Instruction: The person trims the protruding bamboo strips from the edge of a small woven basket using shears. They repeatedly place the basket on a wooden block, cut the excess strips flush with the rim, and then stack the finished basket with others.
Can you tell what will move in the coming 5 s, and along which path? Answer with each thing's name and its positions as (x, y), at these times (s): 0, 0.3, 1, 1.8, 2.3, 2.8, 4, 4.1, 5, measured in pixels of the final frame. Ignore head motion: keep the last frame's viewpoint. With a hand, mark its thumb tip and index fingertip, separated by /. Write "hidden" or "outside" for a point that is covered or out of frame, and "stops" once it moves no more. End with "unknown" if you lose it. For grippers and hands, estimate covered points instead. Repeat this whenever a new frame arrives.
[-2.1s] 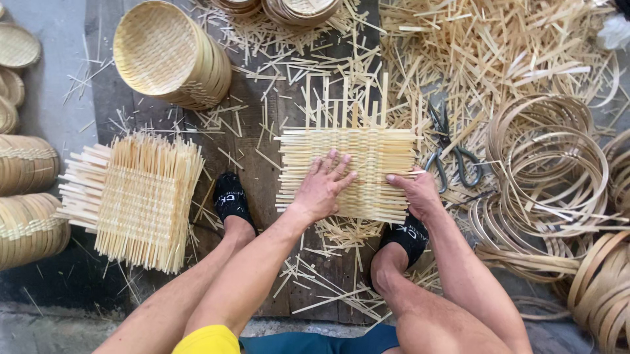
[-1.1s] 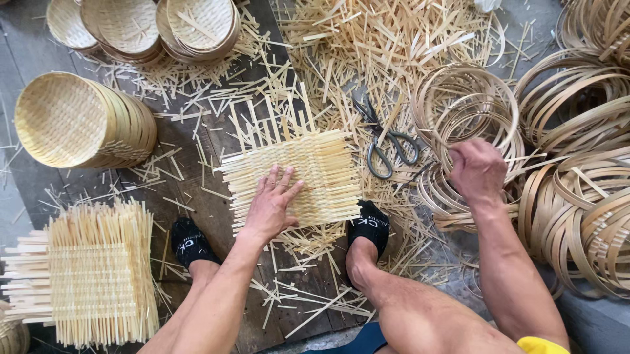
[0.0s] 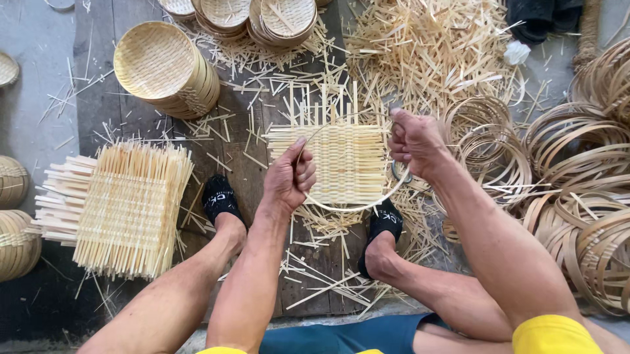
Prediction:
woven bamboo mat: (333, 164) (333, 164) (333, 164) (333, 164) (333, 164) (337, 156) (333, 157) (341, 138) (331, 151)
thin bamboo hoop: (352, 165) (332, 157) (325, 166) (326, 166) (326, 166) (334, 162) (331, 158) (340, 142) hidden
left hand: (301, 138)/(306, 156) (287, 145)/(286, 145) (290, 167)/(287, 161) (292, 169)/(288, 164) (293, 167)/(290, 164) (323, 143)/(326, 142) (335, 151)/(323, 139) (335, 153)/(326, 144) (343, 186)/(333, 145)
right hand: (392, 109)/(406, 129) (371, 144)/(371, 140) (360, 163)/(360, 155) (360, 161)/(363, 156) (356, 161)/(361, 154) (313, 209)/(311, 172) (432, 124)/(439, 137) (458, 131)/(467, 143) (396, 187)/(402, 182)

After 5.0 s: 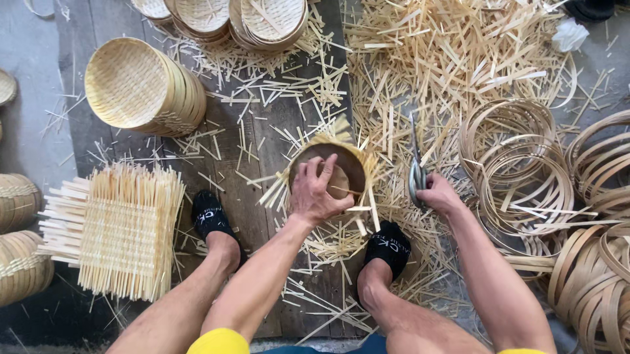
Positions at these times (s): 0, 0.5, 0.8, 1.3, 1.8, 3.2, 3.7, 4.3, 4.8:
woven bamboo mat: (330, 169) (329, 171) (331, 172) (331, 172) (331, 173) (325, 185) (327, 188) stops
metal shears: (416, 167) (396, 218) (384, 207) (384, 187) (388, 174) (372, 170) (382, 166) (381, 174) (381, 176)
round wooden mold: (331, 174) (328, 173) (330, 174) (330, 174) (332, 177) (326, 188) (328, 190) stops
left hand: (347, 199)/(334, 156) (352, 184)/(311, 156) (357, 186)/(313, 160) (358, 189)/(319, 157) (350, 203)/(327, 157) (336, 219)/(336, 165) (324, 220)/(343, 174) (328, 209)/(333, 166) (333, 212)/(334, 171)
right hand: (409, 196)/(416, 189) (388, 228)/(409, 218) (378, 215)/(401, 211) (387, 191)/(412, 188) (402, 174)/(413, 171) (391, 178)/(408, 165) (390, 181)/(411, 160) (400, 175)/(408, 172) (401, 175)/(409, 174)

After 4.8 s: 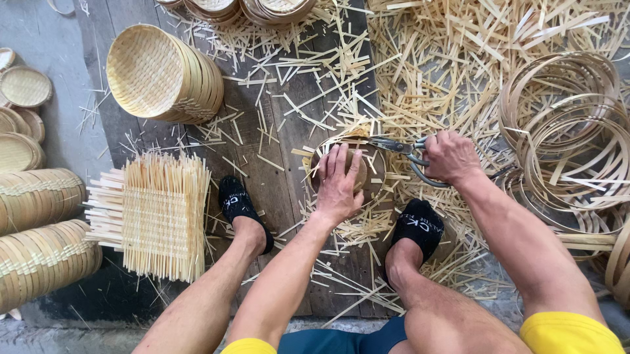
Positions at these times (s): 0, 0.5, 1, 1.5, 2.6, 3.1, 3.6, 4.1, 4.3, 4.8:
woven bamboo mat: (348, 172) (345, 173) (348, 170) (351, 171) (350, 173) (353, 177) (361, 181) (359, 180) (358, 176) (361, 172)
metal shears: (408, 152) (407, 153) (412, 150) (404, 153) (417, 146) (455, 129) stops
round wooden mold: (348, 173) (346, 172) (348, 170) (352, 171) (352, 175) (354, 181) (361, 183) (360, 181) (359, 177) (362, 172)
left hand: (358, 192)/(358, 150) (363, 194)/(343, 153) (365, 196)/(339, 147) (364, 194)/(352, 147) (354, 204)/(368, 162) (351, 140)/(343, 139) (363, 139)/(357, 135) (327, 173)/(322, 169) (326, 170)/(324, 168) (346, 194)/(345, 196)
right hand: (430, 151)/(440, 149) (429, 151)/(438, 148) (427, 151)/(438, 146) (427, 157)/(432, 148) (439, 148)/(449, 152) (402, 164)/(410, 154) (388, 168)/(392, 167) (390, 185)/(392, 187) (392, 181)/(393, 183) (390, 186)/(390, 188)

